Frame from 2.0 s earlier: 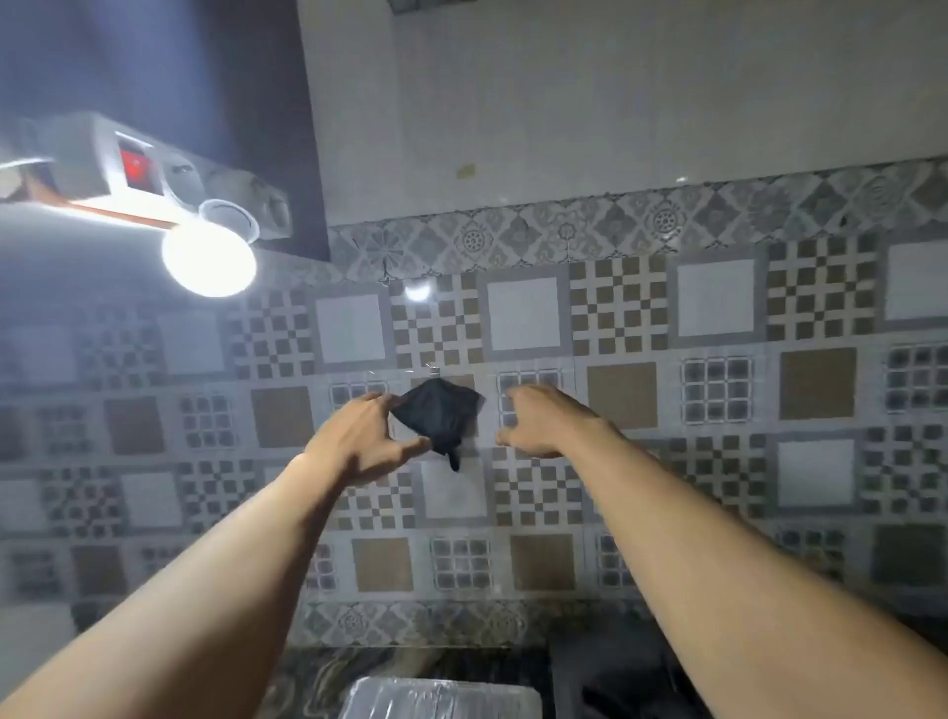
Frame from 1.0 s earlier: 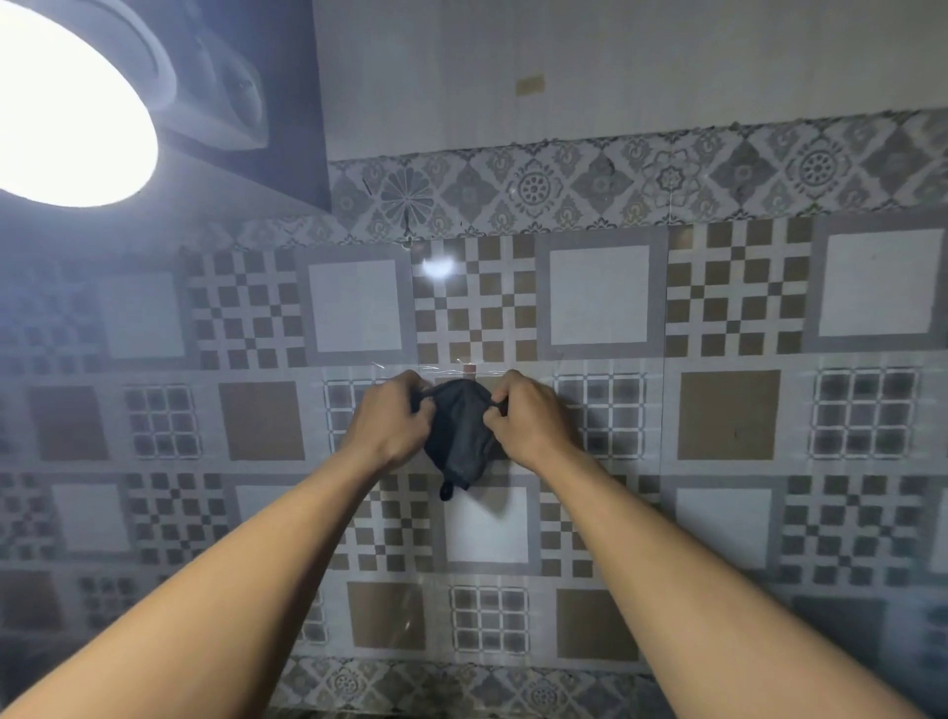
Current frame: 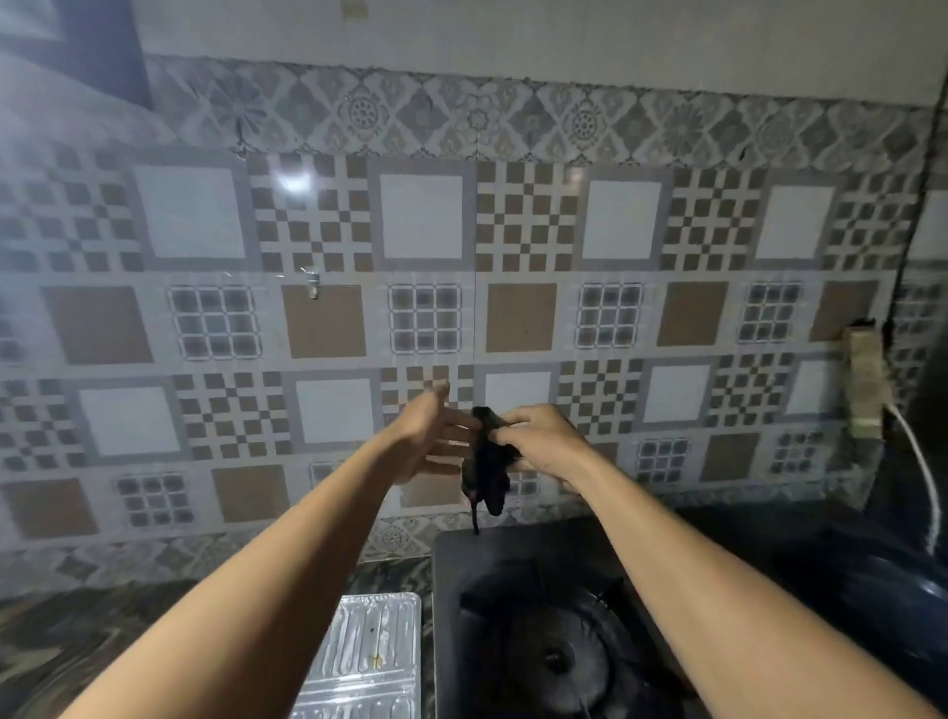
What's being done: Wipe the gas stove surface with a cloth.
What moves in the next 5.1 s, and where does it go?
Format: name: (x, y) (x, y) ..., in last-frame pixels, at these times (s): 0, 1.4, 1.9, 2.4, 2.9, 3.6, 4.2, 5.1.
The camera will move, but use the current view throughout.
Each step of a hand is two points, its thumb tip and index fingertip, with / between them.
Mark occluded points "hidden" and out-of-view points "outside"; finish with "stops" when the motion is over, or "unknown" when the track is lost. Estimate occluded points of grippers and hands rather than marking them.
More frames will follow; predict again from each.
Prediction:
dark cloth with a hanging loop: (487, 463) (498, 555) (570, 549) (609, 542) (646, 543) (630, 577) (684, 569) (694, 583)
left hand: (446, 388)/(484, 432) (459, 563)/(441, 521) (512, 532)/(478, 507) (542, 548)/(513, 527) (546, 539)/(511, 532) (530, 546)/(519, 544) (535, 545)/(517, 534) (536, 543)/(514, 543)
right hand: (493, 438)/(491, 437) (492, 546)/(463, 532) (569, 535)/(538, 511) (602, 536)/(587, 509) (642, 535)/(633, 511) (630, 562)/(603, 543) (682, 569)/(675, 548) (691, 586)/(679, 555)

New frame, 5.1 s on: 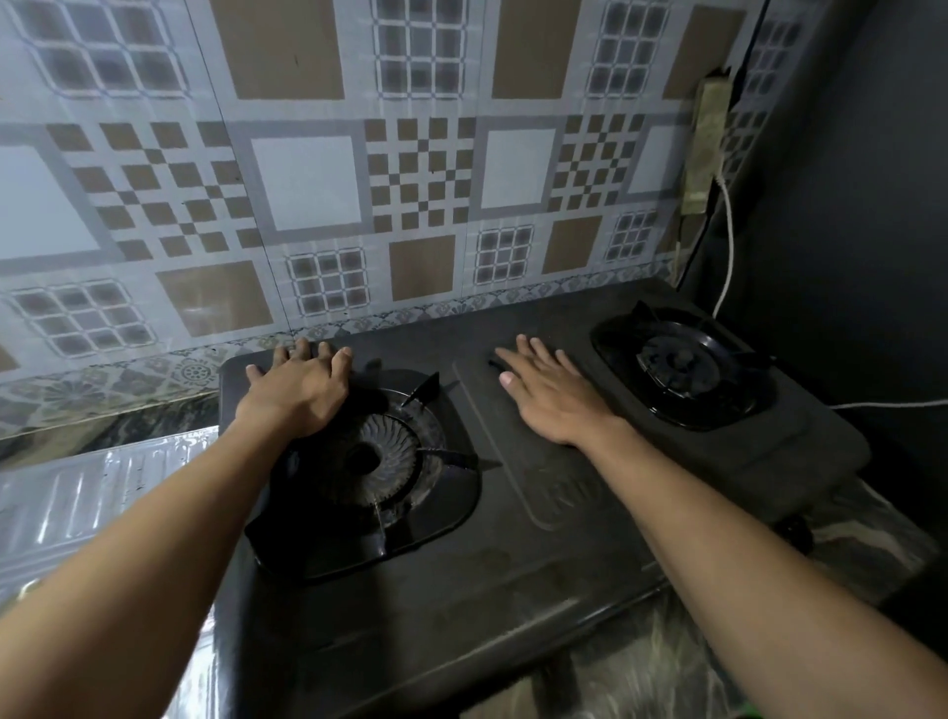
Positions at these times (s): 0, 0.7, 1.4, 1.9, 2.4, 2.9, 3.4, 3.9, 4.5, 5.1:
dark cloth with a hanging loop: (511, 368) (561, 374) (523, 423) (536, 433) (497, 506) (581, 455) (600, 406) (552, 346) (559, 287) (612, 271)
left hand: (343, 353)/(328, 357) (342, 356)/(331, 354) (341, 355)/(327, 358) (342, 356)/(328, 352) (340, 356)/(330, 355) (375, 349)/(362, 338) (497, 358)/(470, 328) (512, 361)/(491, 327) (520, 353)/(489, 320) (521, 353)/(492, 317)
right hand: (506, 371)/(501, 344) (557, 380)/(554, 351) (529, 424)/(517, 391) (544, 443)/(537, 414) (514, 513)/(494, 478) (587, 466)/(585, 428) (605, 417)/(603, 387) (556, 358)/(559, 330) (536, 294)/(567, 280) (581, 259)/(622, 269)

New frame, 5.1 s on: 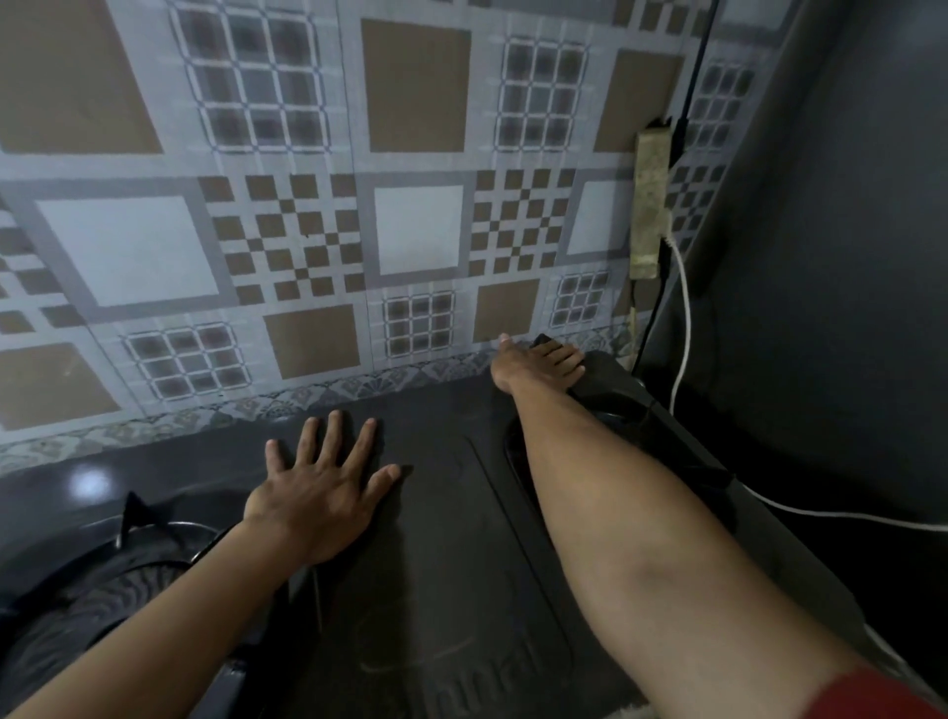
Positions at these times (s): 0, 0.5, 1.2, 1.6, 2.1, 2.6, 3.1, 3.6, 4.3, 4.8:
dark cloth with a hanging loop: (544, 347) (511, 356) (460, 370) (415, 417) (415, 467) (416, 518) (418, 546) outside outside (654, 620)
left hand: (393, 469)/(372, 414) (391, 471)/(371, 415) (373, 444)/(346, 396) (308, 472)/(298, 439) (303, 472)/(299, 442) (309, 475)/(296, 441) (281, 600)/(264, 513) (283, 604)/(291, 525) (307, 693)/(307, 558) (316, 673)/(312, 544)
right hand: (503, 334)/(558, 343) (580, 348)/(628, 354) (432, 370)/(466, 356) (382, 441)/(409, 392) (390, 485)/(418, 435) (411, 532)/(421, 484) (403, 572)/(419, 511) outside outside/(428, 673) (645, 657)/(658, 582)

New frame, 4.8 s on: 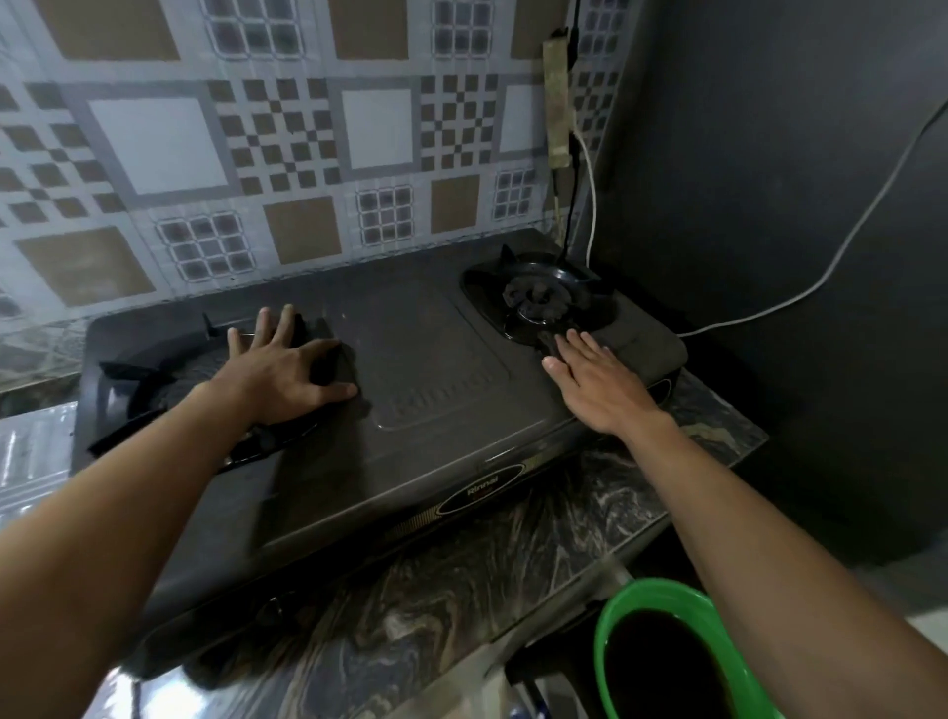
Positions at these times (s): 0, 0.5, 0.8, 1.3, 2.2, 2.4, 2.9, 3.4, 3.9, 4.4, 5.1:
dark cloth with a hanging loop: (557, 348) (622, 312) (629, 306) (496, 377) (634, 352) (546, 379) (468, 399) (398, 428) (396, 434) (389, 428) (274, 490)
left hand: (355, 388)/(336, 335) (360, 387)/(335, 335) (359, 387)/(336, 335) (358, 384)/(336, 336) (358, 389)/(337, 336) (355, 388)/(334, 336) (354, 388)/(332, 335) (316, 376)/(303, 329) (240, 432)/(255, 373) (217, 441)/(190, 375) (218, 443)/(191, 377)
right hand: (549, 358)/(561, 335) (615, 317)/(626, 316) (625, 309)/(631, 305) (488, 380)/(504, 360) (631, 349)/(640, 339) (555, 378)/(549, 360) (470, 406)/(475, 373) (396, 441)/(401, 402) (394, 442)/(399, 402) (385, 440)/(400, 401) (259, 513)/(270, 460)

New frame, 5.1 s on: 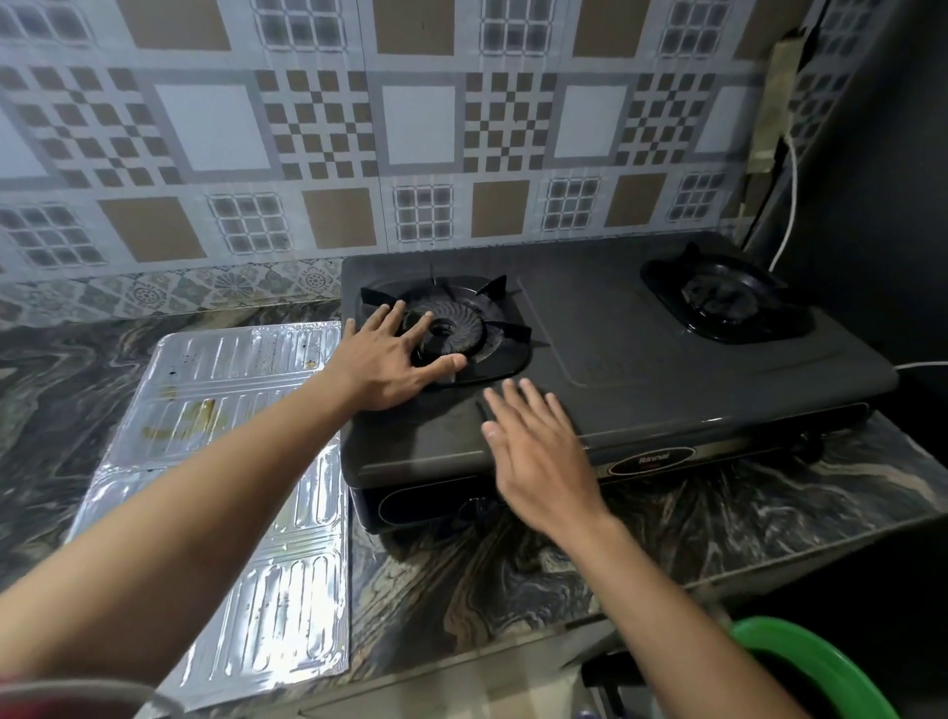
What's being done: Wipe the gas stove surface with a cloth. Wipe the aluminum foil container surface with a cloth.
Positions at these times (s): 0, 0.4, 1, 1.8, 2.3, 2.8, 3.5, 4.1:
dark cloth with a hanging loop: (498, 408) (475, 420) (442, 412) (500, 394) (401, 406) (533, 386) (391, 423) (404, 394)
left hand: (460, 360)/(428, 310) (442, 329)/(415, 288) (414, 335)/(399, 286) (414, 332)/(400, 286) (414, 332)/(400, 286) (413, 330)/(399, 287) (348, 315)/(347, 300) (376, 327)/(394, 386)
right hand: (492, 420)/(491, 385) (479, 432)/(479, 396) (432, 427)/(444, 401) (488, 403)/(504, 384) (395, 423)/(410, 396) (527, 389)/(537, 369) (397, 432)/(368, 405) (401, 344)/(379, 331)

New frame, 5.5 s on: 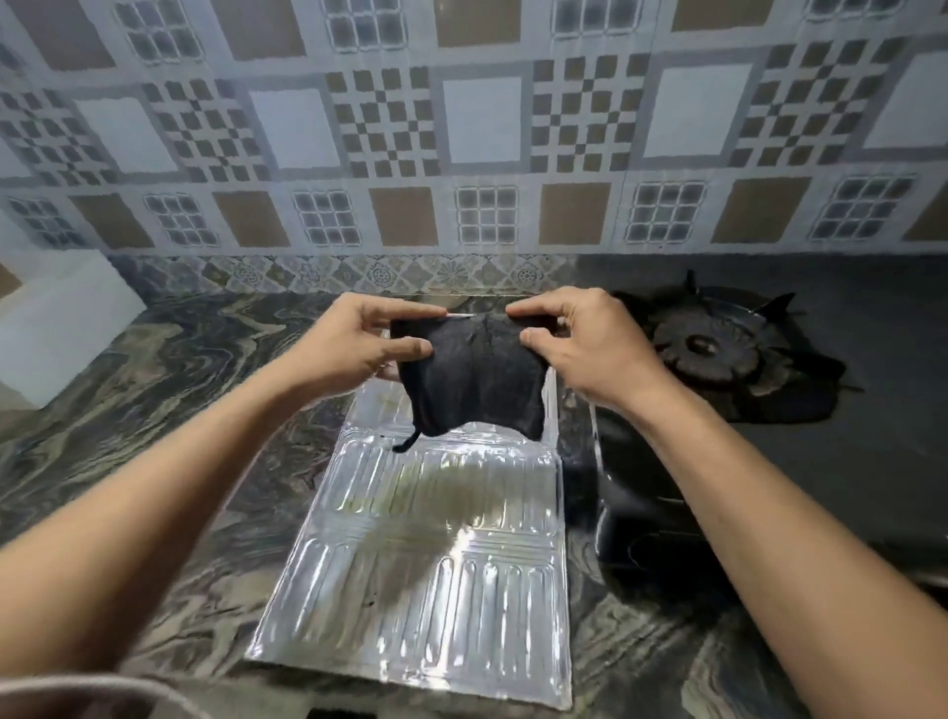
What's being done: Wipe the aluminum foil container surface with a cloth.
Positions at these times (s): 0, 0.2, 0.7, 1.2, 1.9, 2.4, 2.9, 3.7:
dark cloth with a hanging loop: (472, 374) (446, 356) (447, 348) (442, 353) (448, 342) (437, 340) (425, 360) (488, 335)
left hand: (428, 347)/(447, 312) (409, 327)/(429, 301) (418, 327)/(431, 313) (396, 321)/(404, 313) (379, 369)/(390, 316) stops
right hand: (522, 330)/(506, 307) (493, 318)/(481, 291) (479, 317)/(468, 310) (429, 335)/(457, 323) (410, 332)/(443, 313) (404, 335)/(408, 320) (402, 371)/(391, 357) (461, 328)/(473, 312)

